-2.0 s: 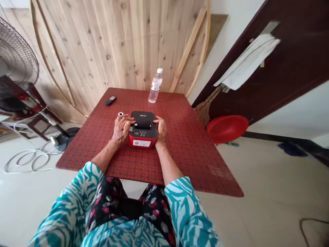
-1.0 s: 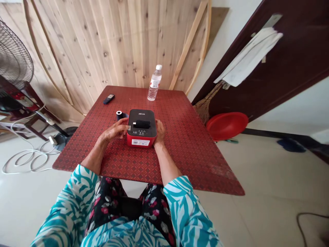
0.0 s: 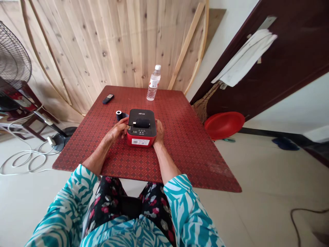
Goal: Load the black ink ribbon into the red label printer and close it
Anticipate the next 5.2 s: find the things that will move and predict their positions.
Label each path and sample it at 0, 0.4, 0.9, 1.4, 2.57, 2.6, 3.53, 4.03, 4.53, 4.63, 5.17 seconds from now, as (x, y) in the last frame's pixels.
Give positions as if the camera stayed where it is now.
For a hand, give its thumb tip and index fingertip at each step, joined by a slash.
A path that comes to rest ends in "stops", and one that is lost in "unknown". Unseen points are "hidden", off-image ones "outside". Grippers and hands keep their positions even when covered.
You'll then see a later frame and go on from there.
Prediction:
black ink ribbon roll: hidden hidden (142, 122) (142, 122) (140, 121) (140, 120) (109, 114) stops
black ink ribbon roll: (119, 115) (119, 115) (119, 115) (119, 115) (119, 115) (119, 115) (119, 115) (119, 115) (120, 113) (117, 108) (141, 118)
left hand: (128, 127)/(130, 118) (129, 127)/(131, 118) (129, 126)/(131, 119) (134, 119)/(135, 118) (139, 122)/(142, 119) (139, 121)/(142, 118) (110, 115)/(108, 112) (118, 115)/(116, 105) (120, 114)/(119, 112) (118, 109)/(117, 106) (143, 121)/(143, 116)

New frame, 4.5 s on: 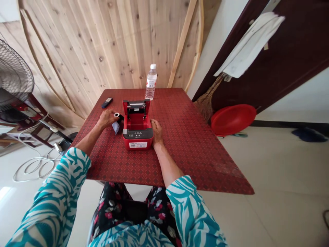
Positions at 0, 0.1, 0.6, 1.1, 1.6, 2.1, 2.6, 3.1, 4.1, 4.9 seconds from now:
black ink ribbon roll: (117, 117) (113, 113) (135, 121) (137, 125) (137, 127) (137, 127) (135, 126) hidden hidden hidden
left hand: (118, 118)/(117, 116) (115, 113)/(114, 110) (138, 124)/(139, 118) (135, 125)/(141, 126) (139, 122)/(140, 125) (137, 133)/(140, 132) (137, 136)/(138, 133) (127, 132)/(130, 124) (131, 141)/(127, 126) (125, 129)/(124, 127)
right hand: (152, 121)/(148, 120) (152, 121)/(148, 120) (152, 120)/(147, 120) (151, 120)/(147, 119) (152, 121)/(147, 119) (152, 119)/(148, 119) (157, 106)/(147, 108) unknown

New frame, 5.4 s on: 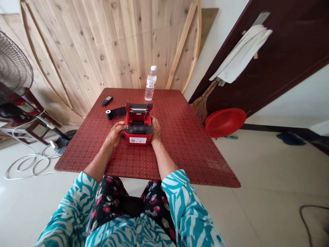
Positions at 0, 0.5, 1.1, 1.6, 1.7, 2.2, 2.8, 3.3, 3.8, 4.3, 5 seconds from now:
black ink ribbon roll: (109, 115) (109, 115) (109, 115) (109, 115) (109, 115) (109, 115) (109, 115) (106, 113) (87, 108) (137, 121) (137, 123)
black ink ribbon roll: (138, 125) (138, 125) (137, 121) (137, 119) (138, 117) (104, 119) (112, 119) stops
left hand: (126, 126)/(124, 123) (126, 118)/(125, 119) (137, 123)/(139, 125) (136, 120)/(142, 118) (135, 119)/(141, 117) (108, 122)/(106, 116) (109, 121)/(105, 116) (110, 116)/(107, 112) (87, 110)/(94, 103) (137, 123)/(140, 122) (132, 116)/(136, 120)

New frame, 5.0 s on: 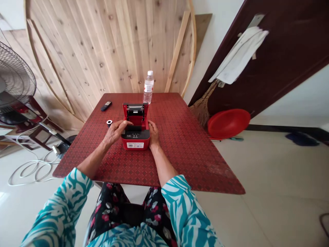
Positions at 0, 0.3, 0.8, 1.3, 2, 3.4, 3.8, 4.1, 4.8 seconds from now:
left hand: (129, 121)/(134, 124) (134, 130)/(135, 129) (136, 136)/(137, 133) (134, 138)/(132, 130) (119, 136)/(122, 122) (123, 132)/(122, 127) (123, 132)/(122, 127) (122, 127)/(121, 127) (131, 126)/(136, 126)
right hand: (149, 124)/(146, 121) (149, 123)/(146, 121) (153, 110)/(149, 108) (156, 118)/(148, 123) (157, 123)/(152, 121) (152, 124)/(146, 124) stops

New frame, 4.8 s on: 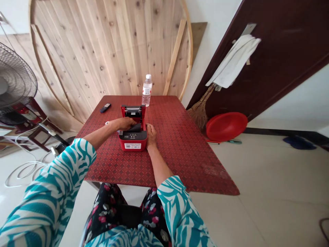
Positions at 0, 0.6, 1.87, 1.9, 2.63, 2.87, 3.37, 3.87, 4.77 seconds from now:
black ink ribbon roll: (133, 127) (134, 126) (109, 118) stops
black ink ribbon roll: (107, 123) (107, 123) (107, 123) (107, 123) (105, 126) (93, 123) (119, 122) (134, 127) (133, 131)
left hand: (130, 128)/(134, 128) (131, 128)/(137, 124) (110, 123)/(108, 118) (109, 123)/(107, 118) (110, 129)/(107, 126) (100, 127)/(96, 123) (120, 123)/(124, 121) (130, 128)/(134, 128) (132, 125)/(133, 128)

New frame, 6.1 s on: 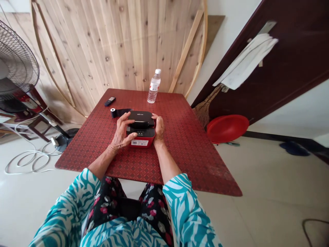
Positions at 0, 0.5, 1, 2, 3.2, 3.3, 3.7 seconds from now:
left hand: (137, 135)/(135, 122) (135, 136)/(134, 124) (125, 124)/(124, 130) (128, 127)/(125, 129) (127, 124)/(124, 130) (127, 124)/(124, 129) (138, 124)/(143, 120)

